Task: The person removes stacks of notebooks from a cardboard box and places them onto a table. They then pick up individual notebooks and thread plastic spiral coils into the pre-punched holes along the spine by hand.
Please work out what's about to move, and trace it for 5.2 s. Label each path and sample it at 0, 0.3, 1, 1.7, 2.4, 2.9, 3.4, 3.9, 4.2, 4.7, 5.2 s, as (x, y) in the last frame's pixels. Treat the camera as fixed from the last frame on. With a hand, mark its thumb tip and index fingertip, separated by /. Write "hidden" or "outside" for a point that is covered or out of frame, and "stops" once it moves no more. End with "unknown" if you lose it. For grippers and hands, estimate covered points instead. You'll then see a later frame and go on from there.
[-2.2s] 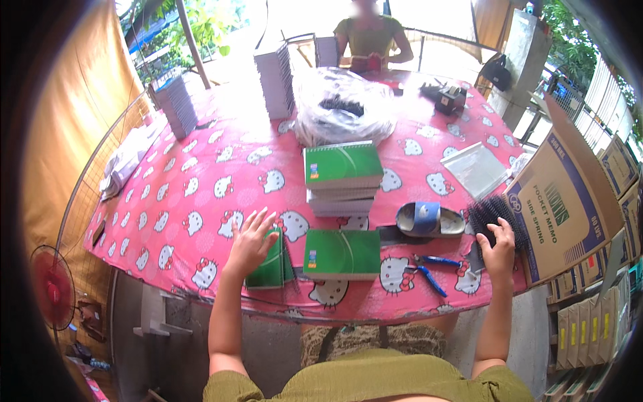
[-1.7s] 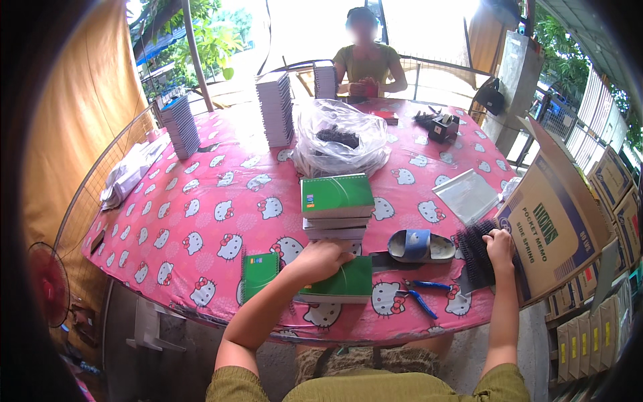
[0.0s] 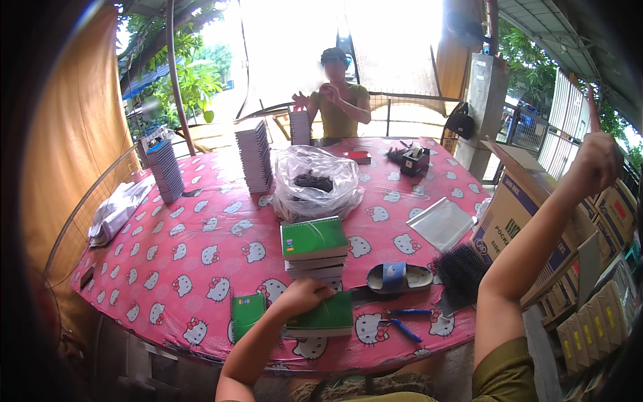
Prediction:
blue slide sandal: (399, 277) (399, 277) (399, 277) (399, 277) (399, 277) (399, 277) (399, 277) (399, 277) (401, 277) (371, 283) (366, 265)
green notebook: (321, 313) (321, 313) (320, 312) (315, 289) (315, 299) (316, 304) (315, 305) (320, 305) (323, 311) (327, 311) (344, 300)
black plastic spiral coil: hidden hidden hidden hidden (422, 269) (377, 300) (369, 300) (375, 302) (388, 314) (382, 313) (379, 303)
left hand: (331, 293)/(327, 292) (331, 292)/(328, 291) (333, 291)/(329, 289) (330, 291)/(327, 283) (336, 303)/(328, 291) (338, 306)/(329, 299) (337, 309)/(328, 299) (336, 311)/(328, 302) (337, 319)/(330, 307) (344, 315)/(334, 299) (336, 301)/(322, 282)
right hand: (612, 152)/(593, 103) (609, 119)/(622, 109) unknown

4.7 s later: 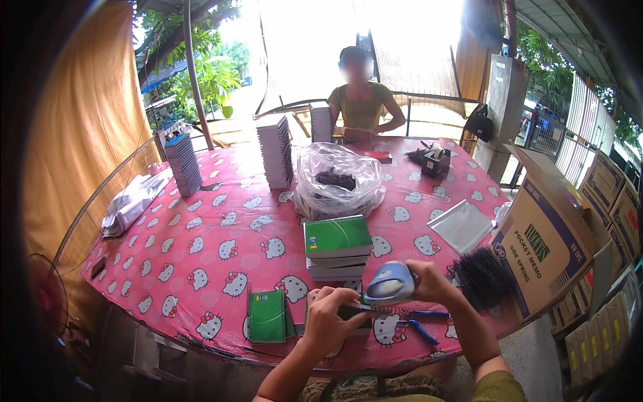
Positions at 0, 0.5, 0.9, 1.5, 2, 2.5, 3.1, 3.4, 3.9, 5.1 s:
blue slide sandal: (394, 283) (390, 266) (383, 266) (423, 264) stops
blue-handled cutting pliers: (419, 324) (419, 324) (419, 324) (419, 324) (405, 344) (383, 354) (414, 333) stops
green notebook: (350, 311) (370, 300) (371, 297) (367, 296) (347, 310) (340, 311) (263, 305) stops
green notebook: (348, 318) (348, 318) (348, 318) (348, 318) (348, 318) (348, 318) (348, 318) (348, 318) (338, 297) (341, 298)
black plastic spiral coil: (404, 315) (403, 304) (380, 291) (369, 287) (368, 308) (351, 310) (296, 307) (277, 304) stops
black plastic spiral coil: hidden hidden hidden hidden hidden hidden hidden (476, 269) (389, 292) (379, 300)
left hand: (366, 315)/(358, 299) (359, 300)/(346, 281) (344, 295)/(332, 274) (345, 304)/(334, 294) (363, 337)/(354, 334) (327, 336)/(319, 339) (314, 307)/(306, 288) (350, 293)/(349, 287) (351, 300)/(353, 292) (362, 306)/(353, 297)
right hand: (405, 292)/(405, 277) (401, 282)/(393, 261) (391, 281)/(380, 264) (434, 287)/(443, 261) (407, 355)/(408, 330) (396, 355)/(386, 347) (463, 278)/(470, 275) (472, 266)/(476, 260) (394, 299)/(395, 288) (366, 302)/(374, 295)

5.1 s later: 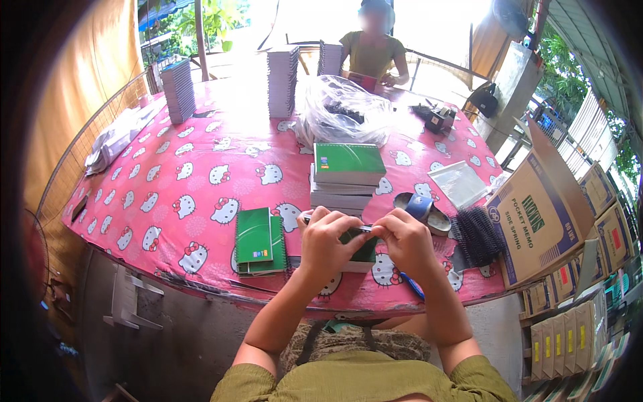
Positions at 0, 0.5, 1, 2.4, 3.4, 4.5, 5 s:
blue slide sandal: (423, 213) (420, 209) (403, 215) (426, 211) (424, 218) stops
blue-handled cutting pliers: (412, 284) (412, 284) (412, 284) (412, 284) (380, 290) (426, 260) (426, 260)
green notebook: (344, 227) (352, 240) (355, 230) (379, 223) (354, 240) (258, 238) (258, 238)
black plastic spiral coil: (387, 231) (405, 266) (393, 238) (380, 214) (376, 243) hidden (281, 236)
left hand: (367, 237)/(358, 226) (369, 252)/(365, 237) (375, 241)/(368, 224) (354, 223)/(346, 212) (359, 265)/(361, 260) (290, 225)/(277, 201) (333, 252)/(327, 215)
right hand: (373, 232)/(381, 226) (427, 221)/(437, 208) (414, 231)/(414, 216) (432, 228)/(443, 213) (394, 289)/(378, 290) (378, 244)/(383, 233) (374, 251)/(383, 243)

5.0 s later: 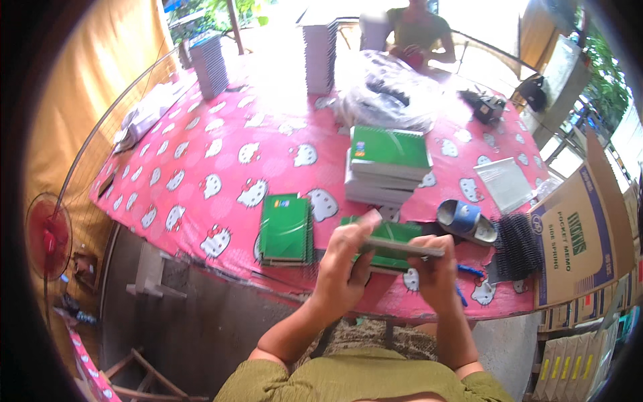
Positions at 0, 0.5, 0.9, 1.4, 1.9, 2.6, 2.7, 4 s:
green notebook: (398, 247) (387, 240) (389, 235) stops
black plastic spiral coil: hidden hidden hidden (510, 233) (478, 230) (438, 242) (439, 242) (446, 253)
left hand: (363, 254)/(359, 215) (407, 248)/(408, 242) (407, 243)/(407, 235) (416, 242)/(408, 231) (408, 241)/(405, 231) (410, 244)/(406, 229) (409, 244)/(406, 229) (403, 247)/(403, 234)
right hand: (408, 255)/(419, 247) (475, 243)/(480, 235) (502, 239)/(513, 231) (503, 232)/(510, 232) (475, 239)/(475, 224) (439, 247)/(435, 232) (436, 247)/(435, 232) unknown

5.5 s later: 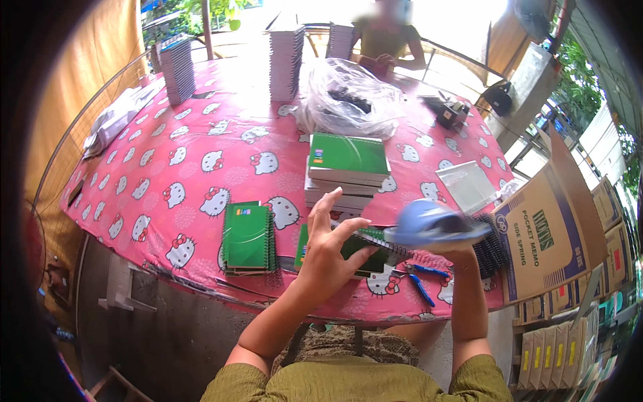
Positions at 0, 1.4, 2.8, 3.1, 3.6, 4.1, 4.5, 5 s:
blue slide sandal: (436, 226) (419, 219) stops
blue-handled cutting pliers: (420, 278) (399, 301) (426, 280) stops
green notebook: (366, 251) (352, 252) (244, 235) stops
green notebook: (337, 251) (337, 251) (349, 243) (357, 249) (341, 243) stops
black plastic spiral coil: (392, 248) (374, 259) (263, 236) stops
black plastic spiral coil: hidden hidden hidden hidden (464, 228) (416, 246) (410, 253) (399, 252)
left hand: (372, 248)/(365, 218) (362, 292)/(357, 281) (245, 233)/(222, 225) (329, 251)/(317, 209) (366, 249)/(368, 239) stops
right hand: (413, 232)/(417, 214) (397, 314)/(404, 285) (380, 243)/(383, 238) (373, 252)/(384, 242) (451, 231)/(458, 225) (416, 251)/(416, 236) (398, 260)/(399, 247) (386, 253)/(391, 245)

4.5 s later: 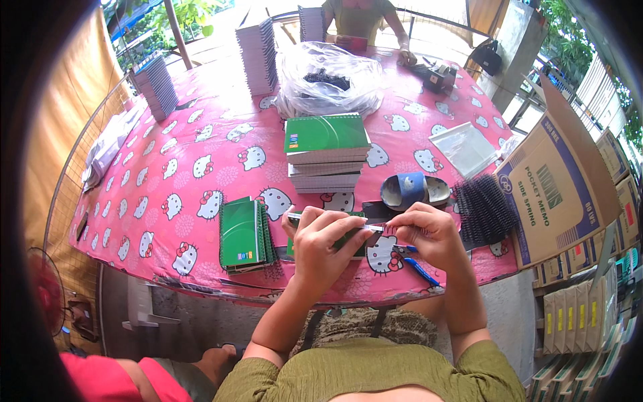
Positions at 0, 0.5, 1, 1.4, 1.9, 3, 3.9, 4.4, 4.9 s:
blue slide sandal: (415, 191) (415, 191) (415, 191) (415, 191) (421, 180) (395, 202) (416, 199) stops
blue-handled cutting pliers: (416, 263) (416, 263) (416, 263) (416, 263) (416, 263) (416, 263) (408, 264) (366, 290) (417, 249)
green notebook: (335, 224) (333, 225) (331, 227) (330, 231) (351, 235) (345, 234) (336, 228) (337, 234) (229, 245)
black plastic spiral coil: (404, 228) (392, 228) (391, 233) (395, 239) (423, 253) (372, 232) (358, 226) (359, 238) (234, 239)
left hand: (365, 233)/(358, 220) (360, 233)/(355, 219) (359, 236)/(356, 223) (361, 239)/(357, 228) (371, 241)/(358, 223) (333, 231)/(329, 207) (350, 267)/(347, 255) (339, 267)/(343, 261) (224, 211)/(221, 182)
right hand: (393, 237)/(392, 223) (379, 231)/(383, 222) (374, 233)/(380, 225) (375, 232)/(380, 231) (429, 199)/(439, 186) (389, 215)/(386, 192) (407, 279)/(417, 252) (388, 287)/(373, 291) (392, 250)/(411, 222)

